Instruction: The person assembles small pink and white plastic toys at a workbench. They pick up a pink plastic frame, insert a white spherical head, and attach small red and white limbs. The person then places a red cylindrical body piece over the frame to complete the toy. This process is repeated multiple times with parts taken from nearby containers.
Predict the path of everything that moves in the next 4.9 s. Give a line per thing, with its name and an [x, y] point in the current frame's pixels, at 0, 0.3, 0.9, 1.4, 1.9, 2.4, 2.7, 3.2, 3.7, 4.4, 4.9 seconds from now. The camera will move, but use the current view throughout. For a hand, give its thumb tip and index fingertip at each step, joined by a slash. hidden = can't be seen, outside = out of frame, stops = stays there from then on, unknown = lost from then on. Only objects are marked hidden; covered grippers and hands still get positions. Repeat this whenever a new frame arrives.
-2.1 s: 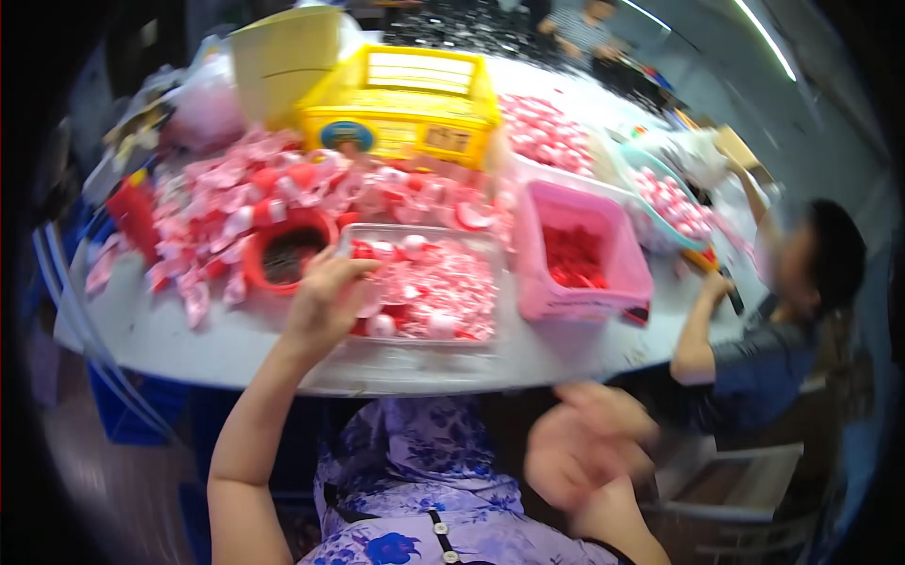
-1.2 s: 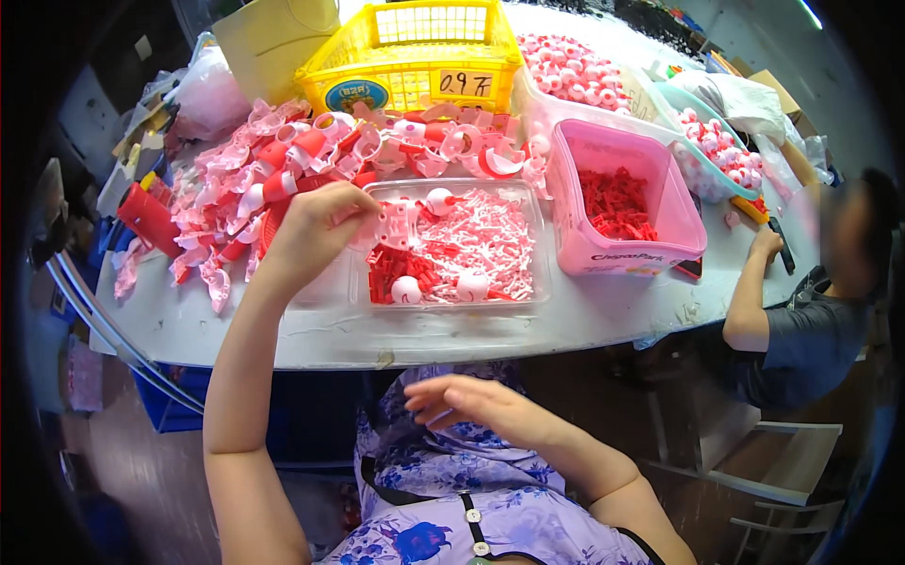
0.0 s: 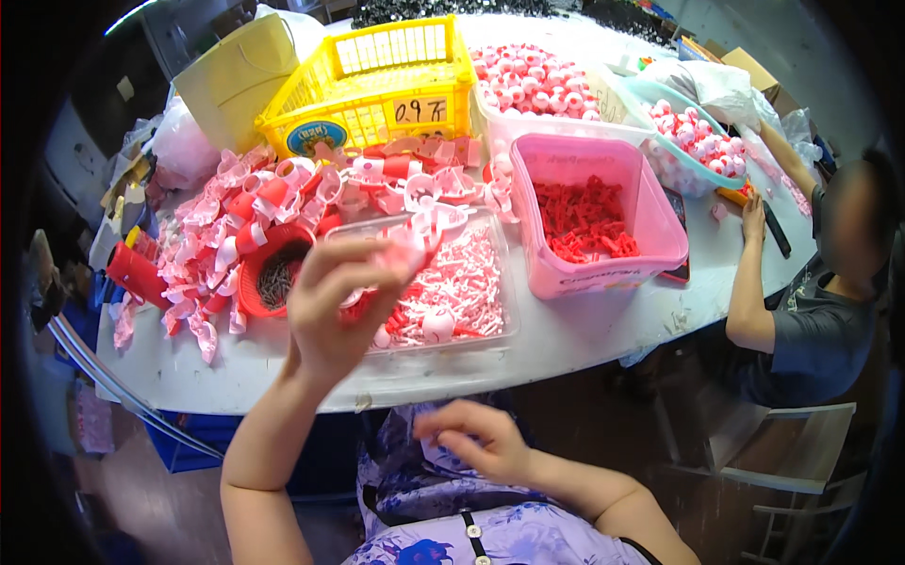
pink and red toy shell half with ring opening: [419, 240] [466, 338] [497, 339] [480, 332] [474, 335] [472, 335] [461, 337] [459, 341] [467, 346] [501, 341] [499, 341]
small red plastic insert: hidden hidden [415, 288] [403, 266] [438, 308] [448, 320] [450, 322] [453, 348] [474, 351] [499, 353] [497, 354]
left hand: [398, 279]/[397, 268] [445, 393]/[452, 393] [406, 296]/[409, 284] [395, 280]/[397, 259] [418, 315]/[426, 288] [414, 327]/[425, 305] [420, 334]/[427, 311] [431, 351]/[448, 336] [451, 379]/[465, 360] [410, 278]/[422, 257] [409, 245]/[406, 221]
right hand: [442, 439]/[422, 424] [493, 334]/[427, 329] [522, 343]/[490, 305] [513, 330]/[462, 323] [503, 333]/[454, 325] [501, 335]/[449, 328] [493, 336]/[442, 332] [493, 336]/[444, 330] [497, 348]/[454, 339] [533, 347]/[489, 323] [529, 350]/[487, 326]

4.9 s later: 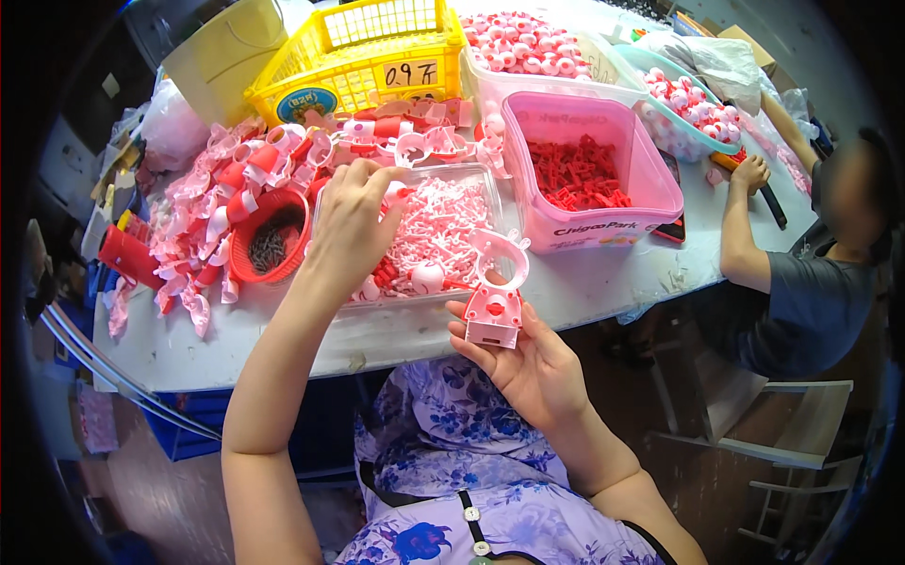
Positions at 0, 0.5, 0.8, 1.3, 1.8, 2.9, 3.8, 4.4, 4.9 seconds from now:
pink and red toy shell half with ring opening: [496, 295] [492, 296] [490, 297] [495, 299] [441, 311] [424, 313] [403, 322] [438, 342] [440, 337]
small red plastic insert: [495, 308] [490, 309] [489, 310] [493, 310] [441, 321] [424, 323] [405, 333] [439, 353] [441, 347]
white ball head with red stem: [394, 192] [396, 188] [391, 196] [284, 344] [277, 396] [278, 391] [265, 395] [304, 350] [328, 330]
left hand: [403, 202]/[401, 177] [398, 201]/[400, 171] [399, 211]/[403, 171] [300, 353]/[278, 318] [284, 397]/[269, 387] [279, 394]/[270, 380] [264, 400]/[257, 385] [324, 371]/[286, 333] [351, 354]/[306, 313]
right hand: [527, 302]/[484, 280] [522, 302]/[478, 283] [522, 302]/[477, 283] [530, 303]/[476, 290] [477, 308]/[423, 306] [459, 309]/[408, 305] [434, 318]/[386, 318] [465, 346]/[427, 326] [469, 339]/[429, 320]

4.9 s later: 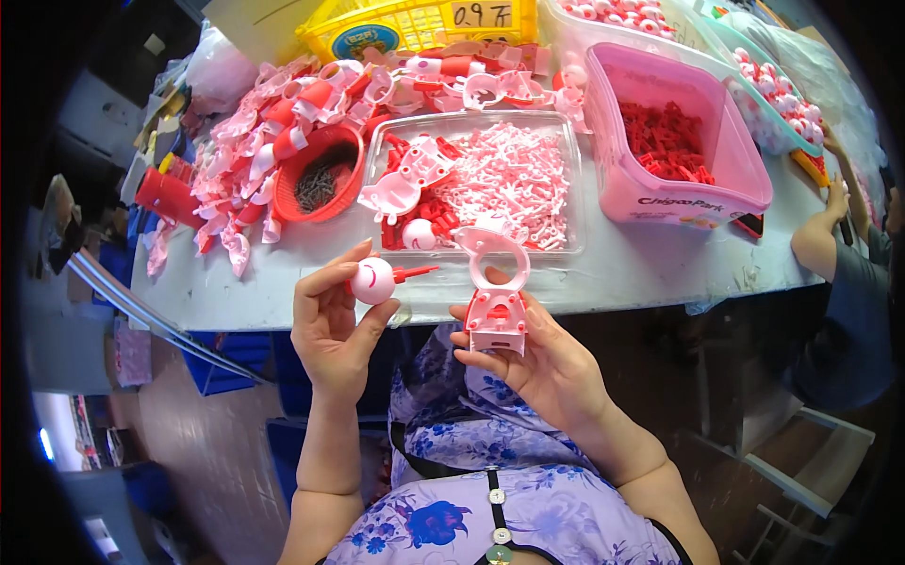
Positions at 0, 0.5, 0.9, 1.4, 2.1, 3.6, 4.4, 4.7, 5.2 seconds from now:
pink and red toy shell half with ring opening: [498, 299] [484, 324] [482, 326] [479, 329] [473, 335] [542, 289] [538, 280] [532, 283] [529, 281]
small red plastic insert: [498, 311] [483, 336] [481, 335] [477, 341] [471, 345] [541, 299] [537, 292] [530, 292] [528, 293]
white ball head with red stem: [372, 280] [454, 295] [463, 300] [471, 294] [468, 295] [544, 253] [541, 246] [535, 246] [531, 245]
small pale pink toy arm: hidden hidden hidden hidden hidden [450, 189] [480, 189] [505, 268] [502, 273]
left hand: [395, 308]/[349, 259] [447, 330]/[454, 268] [458, 334]/[468, 275] [454, 322]/[472, 280] [463, 320]/[471, 287] [438, 201]/[439, 187] [458, 200]/[463, 187] [493, 269]/[492, 264] [494, 275]/[487, 274]
right hand: [530, 306]/[487, 278] [517, 328]/[472, 290] [516, 325]/[460, 301] [515, 329]/[473, 312] [504, 332]/[461, 320] [581, 293]/[522, 280] [577, 285]/[520, 273] [569, 285]/[521, 269] [569, 285]/[519, 271]

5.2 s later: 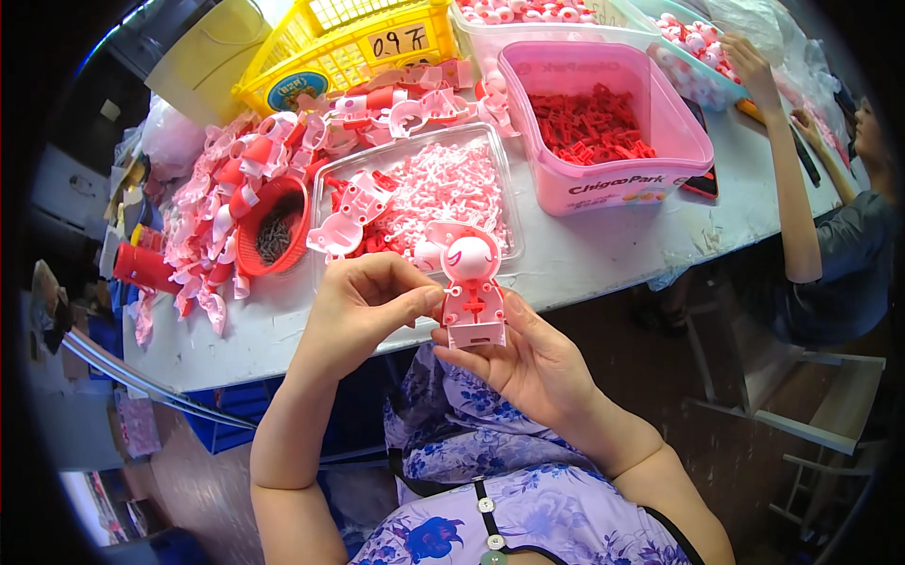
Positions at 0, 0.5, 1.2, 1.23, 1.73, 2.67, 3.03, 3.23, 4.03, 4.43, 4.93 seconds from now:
pink and red toy shell half with ring opening: [474, 294] [472, 297] [470, 302] [469, 303] [497, 286] [503, 289] [499, 293] [492, 289] [488, 284] stops
small red plastic insert: [475, 305] [474, 308] [472, 317] [471, 318] [497, 296] [503, 301] [499, 303] [494, 301] hidden hidden hidden
white ball head with red stem: [470, 258] [468, 261] [467, 266] [466, 267] [497, 248] [501, 255] [498, 258] [491, 254] [480, 241] stops
small pale pink toy arm: [444, 291] [445, 294] [442, 299] [442, 300] [462, 281] [470, 285] [465, 290] [458, 287] hidden hidden hidden
small pale pink toy arm: hidden hidden hidden hidden hidden hidden [430, 214] [432, 210] [501, 268] [500, 265] [511, 269]
left hand: [437, 295]/[431, 295] [438, 301]/[430, 301] [431, 302]/[428, 300] [432, 303]/[428, 301] [399, 255]/[405, 254] [426, 231]/[440, 220] [419, 219]/[423, 209] [418, 223]/[419, 209] [470, 277]/[479, 266] [469, 280]/[478, 264] [477, 302]/[491, 271]
right hand: [512, 289]/[464, 286] [513, 292]/[465, 289] [513, 300]/[461, 292] [512, 300]/[461, 293] [537, 288]/[488, 280] [540, 290]/[497, 286] [536, 295]/[496, 291] [529, 290]/[490, 286] [514, 279]/[478, 268] [517, 279]/[481, 269] [523, 281]/[488, 271]

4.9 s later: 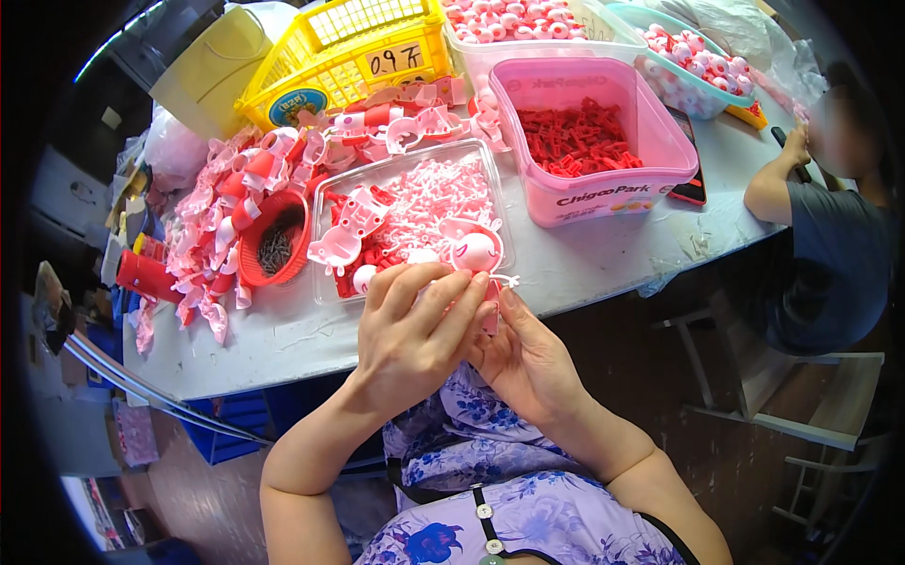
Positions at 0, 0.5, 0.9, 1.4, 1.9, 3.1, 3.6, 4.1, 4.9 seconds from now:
pink and red toy shell half with ring opening: [484, 287] [480, 294] [472, 300] [462, 312] [463, 346] [482, 335] [473, 338] [462, 336] [472, 332]
pink and red toy shell half with solid head: [351, 229] [351, 229] [351, 229] [351, 229] [351, 229] [351, 229] [351, 229] [351, 229] [328, 220]
small red plastic insert: hidden hidden hidden [460, 324] [459, 357] [477, 345] [469, 345] [458, 345] [468, 343]
white ball head with red stem: [474, 253] [468, 260] [468, 263] [471, 275] [472, 312] [487, 299] [480, 297] [469, 299] [480, 299]
small pale pink toy arm: hidden hidden [433, 298] [428, 301] [429, 331] [449, 322] [440, 321] [428, 322] [439, 321]
small pale pink toy arm: [503, 278] [507, 290] [506, 296] [500, 317] [496, 357] [513, 342] [506, 341] [495, 342] [504, 342]
left hand: [471, 310]/[484, 280] [470, 326]/[473, 295] [471, 337]/[475, 302] [462, 369]/[467, 370] [459, 395]/[459, 388] [305, 313]/[305, 297] [252, 289]/[237, 276] [242, 289]/[229, 282] [329, 252]/[317, 210]
right hand: [515, 290]/[482, 280] [515, 302]/[476, 289] [511, 303]/[466, 293] [495, 322]/[453, 307] [482, 365]/[445, 326] [504, 359]/[457, 318] [495, 358]/[448, 319] [481, 356]/[440, 321] [497, 355]/[453, 316]

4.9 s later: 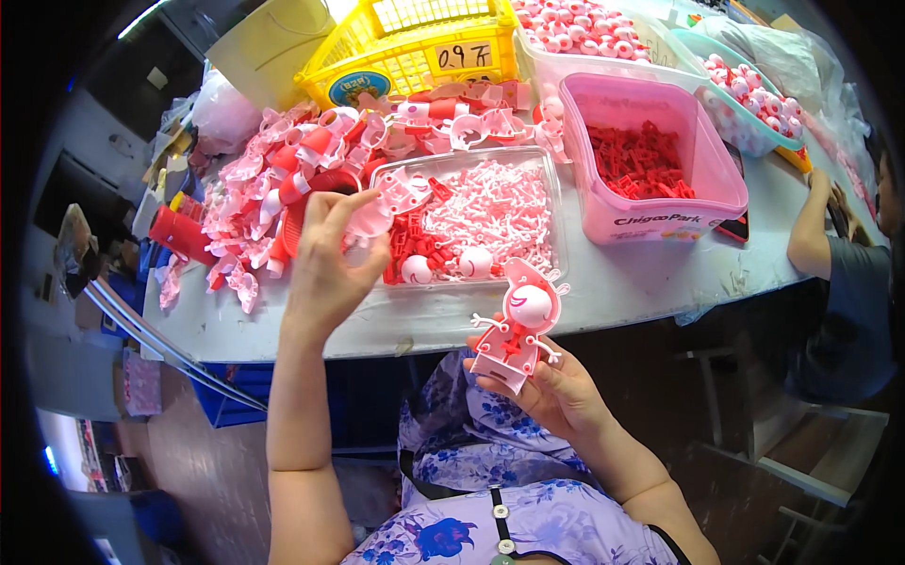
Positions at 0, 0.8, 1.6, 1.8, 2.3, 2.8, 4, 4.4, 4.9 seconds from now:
pink and red toy shell half with ring opening: [516, 336] [516, 340] [505, 341] [503, 330] [459, 262] [436, 258] [519, 295] [496, 301] [475, 307]
pink and red toy shell half with solid head: [386, 205] [417, 211] [420, 210] [413, 199] [396, 233] [352, 224] [423, 240] stops
small red plastic insert: [511, 346] [511, 350] [500, 352] [498, 341] hidden hidden [511, 303] [490, 310] hidden
white ball head with red stem: [529, 305] [529, 310] [521, 310] [519, 299] [482, 237] [451, 230] [542, 267] [519, 271] [490, 276]
small pale pink toy arm: [485, 321] [487, 326] [477, 325] [475, 314] [438, 241] hidden [492, 269] [474, 277] [447, 281]
small pale pink toy arm: [546, 350] [547, 354] [538, 357] [535, 347] [475, 290] [438, 290] [542, 322] [522, 324] [494, 329]
left hand: [382, 237]/[376, 194] [415, 212]/[397, 183] [406, 240]/[402, 196] [402, 234]/[392, 188] [409, 303]/[364, 221] [381, 283]/[337, 218] [345, 210]/[340, 207] [337, 201]/[339, 196] [440, 323]/[450, 300]
right hand: [540, 362]/[497, 318] [541, 366]/[494, 324] [531, 369]/[482, 324] [528, 359]/[484, 316] [459, 304]/[454, 245] [429, 304]/[441, 243] [523, 330]/[509, 279] [501, 333]/[488, 283] [476, 339]/[466, 285]

